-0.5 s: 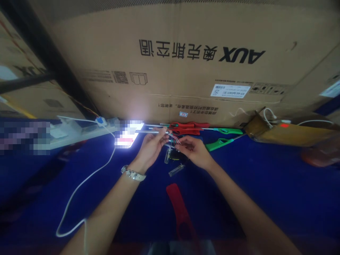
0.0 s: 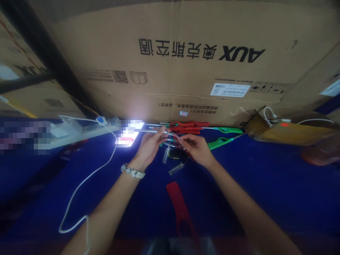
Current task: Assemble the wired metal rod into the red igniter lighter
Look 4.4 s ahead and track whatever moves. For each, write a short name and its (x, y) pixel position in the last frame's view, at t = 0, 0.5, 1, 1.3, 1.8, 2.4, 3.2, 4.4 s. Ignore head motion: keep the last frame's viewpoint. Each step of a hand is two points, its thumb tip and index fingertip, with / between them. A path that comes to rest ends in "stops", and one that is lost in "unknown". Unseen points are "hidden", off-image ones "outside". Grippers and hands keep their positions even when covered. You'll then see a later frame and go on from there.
metal rod with wires: (156, 132) (162, 121) (162, 121) (161, 125) (161, 132) (161, 132) hidden hidden
red lighter shell half: (180, 208) (180, 208) (180, 208) (180, 208) (180, 211) (189, 178) (181, 141) (182, 152)
left hand: (168, 128)/(165, 131) (175, 113)/(171, 119) (175, 114)/(172, 124) (174, 120)/(168, 131) (173, 153)/(165, 165) (177, 159)/(169, 170) (168, 135)/(168, 135) (166, 143)/(173, 138)
right hand: (178, 141)/(177, 142) (170, 137)/(172, 133) (185, 130)/(189, 128) (186, 133)/(185, 129) (174, 185)/(182, 185) (180, 158)/(183, 160) (186, 143)/(188, 136) (187, 142)/(186, 141)

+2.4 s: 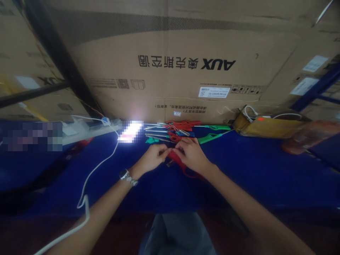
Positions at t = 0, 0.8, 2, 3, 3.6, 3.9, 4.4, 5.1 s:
red lighter shell half: (180, 162) (174, 135) (174, 141) (174, 141) (174, 141) (174, 141) hidden hidden
red lighter with teal collar: hidden hidden (177, 137) (177, 127) (167, 133) (155, 132) (151, 135) (158, 144)
left hand: (171, 149)/(164, 159) (163, 132)/(163, 131) (161, 137)/(168, 134) (172, 124)/(171, 127) (166, 121)/(166, 124) (151, 117)/(150, 124) (146, 121)/(144, 126) unknown
right hand: (174, 149)/(176, 151) (179, 137)/(181, 132) (180, 138)/(180, 137) (178, 129)/(177, 129) (176, 138)/(174, 134) (175, 157)/(172, 151) (173, 149)/(170, 145) (171, 137)/(173, 136)

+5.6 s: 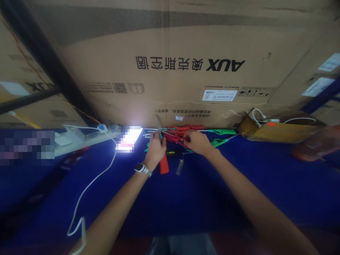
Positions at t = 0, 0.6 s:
left hand: (164, 138)/(164, 134) (170, 138)/(171, 139)

